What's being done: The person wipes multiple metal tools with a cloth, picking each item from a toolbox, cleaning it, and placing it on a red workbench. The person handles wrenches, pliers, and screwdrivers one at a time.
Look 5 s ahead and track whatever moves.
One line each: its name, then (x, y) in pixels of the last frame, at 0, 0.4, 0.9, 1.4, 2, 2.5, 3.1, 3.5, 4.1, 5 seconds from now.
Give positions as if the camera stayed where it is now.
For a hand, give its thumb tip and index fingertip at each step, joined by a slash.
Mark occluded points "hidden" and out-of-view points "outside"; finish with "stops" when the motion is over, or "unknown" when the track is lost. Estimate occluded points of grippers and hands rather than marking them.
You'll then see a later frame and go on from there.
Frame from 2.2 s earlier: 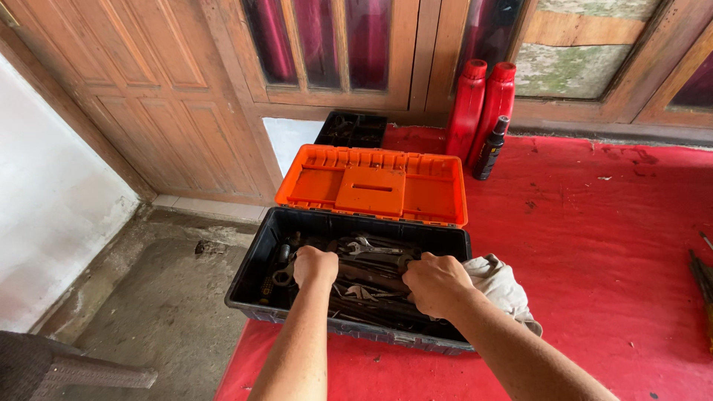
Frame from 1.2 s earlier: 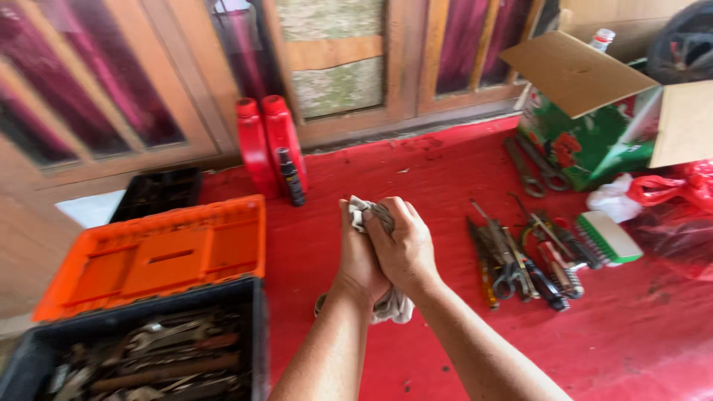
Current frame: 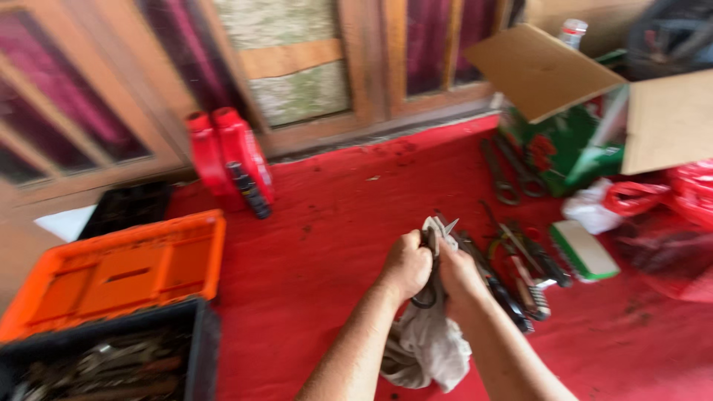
grey cloth rag: (432, 334) (339, 307) (257, 338) (224, 373) (206, 380) (411, 353) (433, 325) (388, 321) (330, 265) (197, 355)
dark-handled scissors: (430, 265) (304, 273) (149, 291) (125, 355) hidden hidden hidden (146, 366) stops
yellow-handled screwdriver: (440, 288) (440, 288) (440, 288) (440, 288) (440, 288) (436, 270) (409, 247) (390, 219) (240, 262) (97, 258)
left hand: (425, 245)/(435, 243) (306, 244)/(308, 227) (161, 280)/(175, 267) (108, 344)/(112, 346) (169, 255)/(220, 248) (448, 269)/(438, 279) (408, 248)/(413, 260) (374, 229)/(376, 248) (228, 273)/(240, 293) (83, 263)/(122, 276)
right hand: (435, 233)/(421, 239) (311, 215)/(310, 223) (177, 284)/(193, 276) (165, 358)/(162, 349) (148, 283)/(173, 274) (457, 279)/(449, 287) (469, 260)/(460, 258) (376, 219)/(374, 227) (324, 156)/(319, 172) (131, 323)/(150, 285)

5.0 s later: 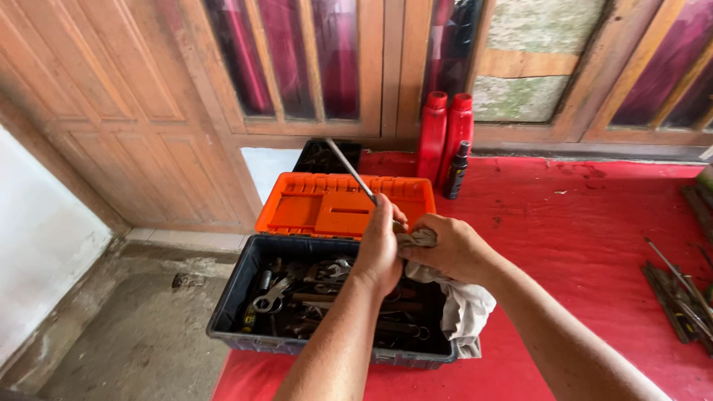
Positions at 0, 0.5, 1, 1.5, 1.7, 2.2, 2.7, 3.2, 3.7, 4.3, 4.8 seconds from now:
grey cloth rag: (459, 301) (462, 290) (463, 295) (563, 332) (651, 364) (674, 385) (711, 315) (611, 289) (475, 292) (455, 304) (477, 316)
yellow-handled screwdriver: (371, 197) (352, 275) (361, 312) (365, 319) stops
thin brass-colored metal tool: hidden hidden hidden hidden hidden (639, 308) (683, 256) (575, 243) (459, 196) (410, 200) (402, 225)
left hand: (375, 198)/(397, 217) (313, 242)/(318, 249) (326, 252)/(325, 261) (550, 213)/(597, 234) (681, 267)/(696, 297) (661, 308)/(640, 304) (677, 254)/(688, 262) (568, 248)/(576, 262) (442, 175)/(464, 178) (357, 156)/(386, 182) (366, 160)/(377, 185)
right hand: (406, 257)/(411, 231) (387, 302)/(392, 285) (393, 328)/(390, 310) (582, 227)/(589, 229) (699, 281)/(699, 288) outside outside (599, 196)/(609, 191) (462, 214)/(469, 189) (440, 235)/(443, 226) (445, 250)/(435, 259)

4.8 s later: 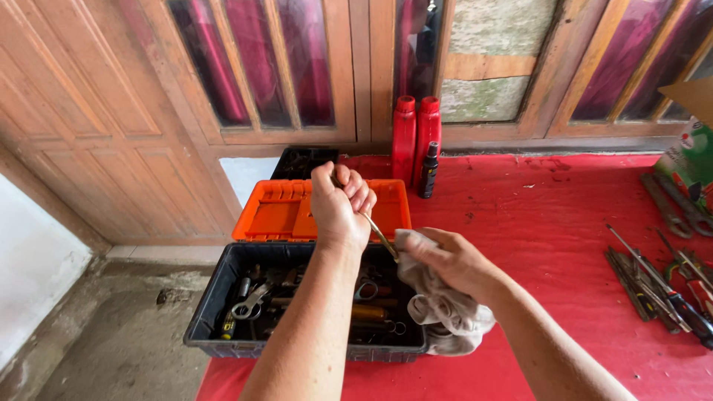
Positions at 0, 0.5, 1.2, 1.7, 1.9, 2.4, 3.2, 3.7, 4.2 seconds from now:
grey cloth rag: (443, 303) (447, 305) (433, 307) (577, 343) (632, 372) (639, 359) (580, 300) (446, 303) (439, 306)
thin brass-colored metal tool: (368, 221) (328, 305) hidden hidden hidden hidden hidden hidden hidden
silver metal wrench: hidden hidden hidden hidden (605, 289) (596, 279) (565, 235) (412, 194) (341, 227)
left hand: (330, 160)/(341, 183) (315, 295)/(306, 307) (405, 228)/(428, 238) (558, 215)/(578, 232) (612, 279)/(600, 284) (596, 272)/(591, 281) (547, 226)/(547, 243) (396, 190)/(404, 201) (342, 217)/(339, 207)
right hand: (410, 242)/(404, 251) (377, 322)/(374, 315) (421, 215)/(429, 241) (589, 272)/(585, 258) (644, 289)/(644, 286) (652, 292)/(645, 293) (607, 215)/(589, 222) (435, 240)/(440, 227) (374, 279)/(380, 256)

